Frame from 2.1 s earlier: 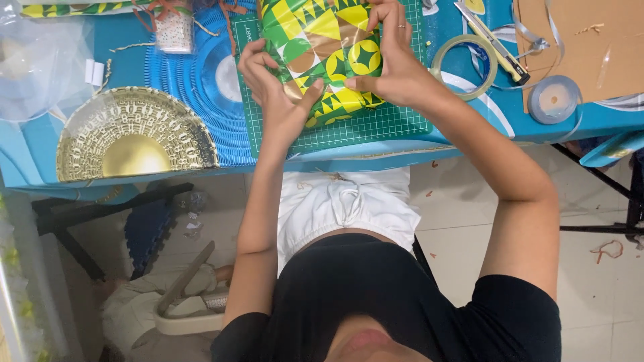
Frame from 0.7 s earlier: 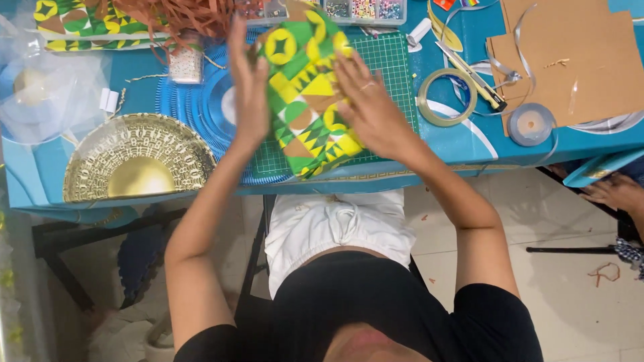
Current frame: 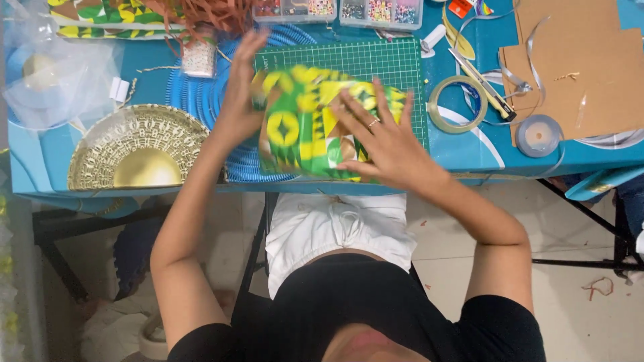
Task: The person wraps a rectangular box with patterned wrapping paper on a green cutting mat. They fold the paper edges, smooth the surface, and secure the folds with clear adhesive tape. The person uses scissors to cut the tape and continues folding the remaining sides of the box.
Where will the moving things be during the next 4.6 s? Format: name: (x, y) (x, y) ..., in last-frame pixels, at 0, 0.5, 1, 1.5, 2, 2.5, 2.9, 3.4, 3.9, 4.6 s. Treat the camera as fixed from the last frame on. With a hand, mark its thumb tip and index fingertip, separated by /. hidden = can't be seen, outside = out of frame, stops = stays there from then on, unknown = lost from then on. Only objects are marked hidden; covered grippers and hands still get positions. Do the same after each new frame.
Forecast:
box wrapped in green and yellow patterned paper: (332, 123) (334, 106) (336, 104) (332, 106) stops
left hand: (293, 95)/(268, 42) (296, 146)/(280, 119) (283, 135)/(293, 123) (307, 150)/(308, 146) (283, 132)/(288, 129) (281, 136)/(290, 137) (284, 133)/(298, 139) (287, 171)/(268, 151) (314, 150)/(257, 132) (295, 195)/(291, 149)
right hand: (336, 168)/(331, 108) (338, 138)/(326, 98) (335, 147)/(314, 107) (348, 146)/(313, 116) (353, 152)/(314, 119) (355, 150)/(315, 122) (346, 146)/(314, 123) (393, 185)/(368, 159) (318, 190)/(310, 172) (354, 215)/(330, 207)

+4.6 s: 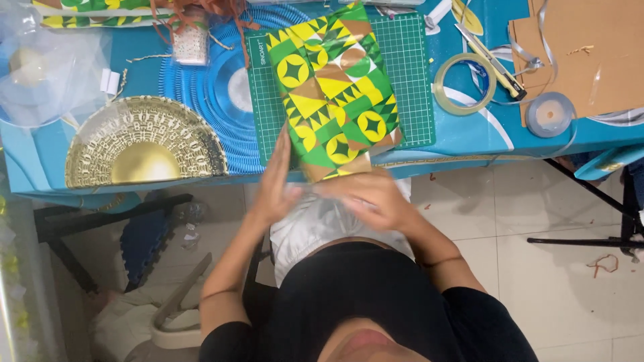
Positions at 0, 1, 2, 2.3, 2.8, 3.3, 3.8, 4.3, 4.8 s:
box wrapped in green and yellow patterned paper: (331, 90) (328, 85) (321, 85) (320, 84) (320, 87) (317, 82) (317, 79) (318, 78) (319, 74)
left hand: (297, 183)/(291, 135) (299, 147)/(293, 138) (284, 120)/(300, 116) (280, 118)/(287, 106) (276, 120)/(308, 108) (282, 110)/(310, 116) (297, 124)/(313, 116) (314, 143)/(321, 134) (322, 130)/(325, 121)
right hand: (359, 202)/(334, 195) (386, 132)/(391, 100) (361, 129)/(330, 103) (354, 142)/(323, 117) (322, 100)/(303, 54) (323, 113)/(296, 81) (323, 112)/(301, 78) (320, 115)/(301, 78) (377, 96)/(348, 89)

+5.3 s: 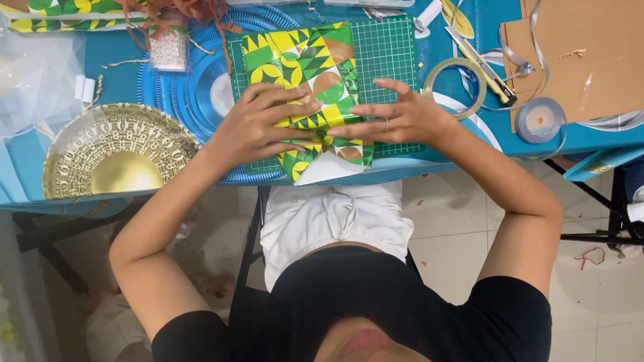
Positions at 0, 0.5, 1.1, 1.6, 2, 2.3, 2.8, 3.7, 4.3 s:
box wrapped in green and yellow patterned paper: (304, 87) (307, 89) (306, 89) (308, 85) (308, 83) (305, 83) (306, 84) (294, 77) (295, 79)
left hand: (311, 151)/(312, 135) (313, 148)/(316, 135) (312, 142)/(317, 130) (313, 126)/(315, 90) (312, 121)/(316, 92) (311, 122)/(316, 94) (316, 125)/(318, 99) (308, 113)/(309, 88) (311, 113)/(301, 81)
right hand: (350, 129)/(336, 134) (346, 135)/(334, 138) (357, 126)/(333, 132) (368, 158)/(341, 150) (300, 188)/(324, 171) (307, 169)/(317, 175) (392, 98)/(384, 110) (370, 115)/(374, 88) (373, 121)/(363, 99)

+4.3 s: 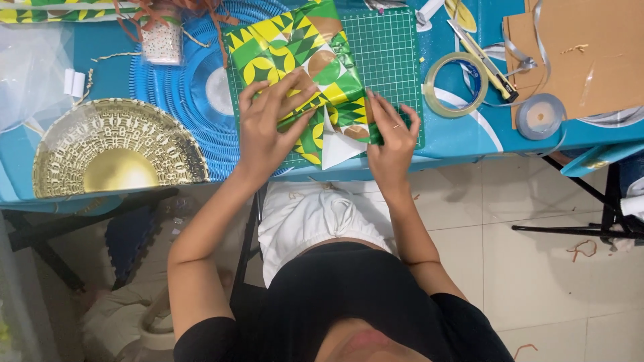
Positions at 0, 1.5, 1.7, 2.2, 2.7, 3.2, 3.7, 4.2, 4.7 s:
box wrapped in green and yellow patterned paper: (298, 72) (297, 73) (302, 75) (304, 74) (303, 69) (305, 64) stops
right hand: (377, 115)/(367, 94) (359, 113)/(366, 105) (369, 124)/(375, 121) (399, 114)/(386, 118) (361, 104)/(357, 115) (367, 102)/(338, 123) (355, 116)/(336, 114) (354, 112)/(338, 120) (355, 112)/(342, 120)

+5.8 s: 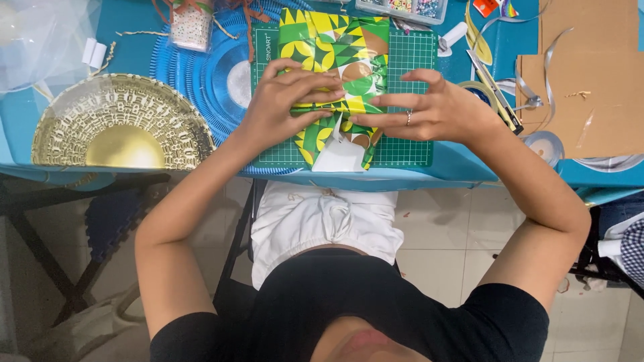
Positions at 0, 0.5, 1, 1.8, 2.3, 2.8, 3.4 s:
left hand: (333, 113)/(336, 80) (335, 112)/(337, 79) (334, 107)/(339, 84) (338, 100)/(341, 81) (336, 107)/(335, 81) (340, 99)/(340, 84) (309, 134)/(321, 124)
right hand: (376, 121)/(356, 116) (355, 127)/(362, 121) (351, 114)/(354, 89) (340, 103)/(343, 86) (357, 118)/(348, 83) (346, 108)/(341, 109) (349, 111)/(342, 105)

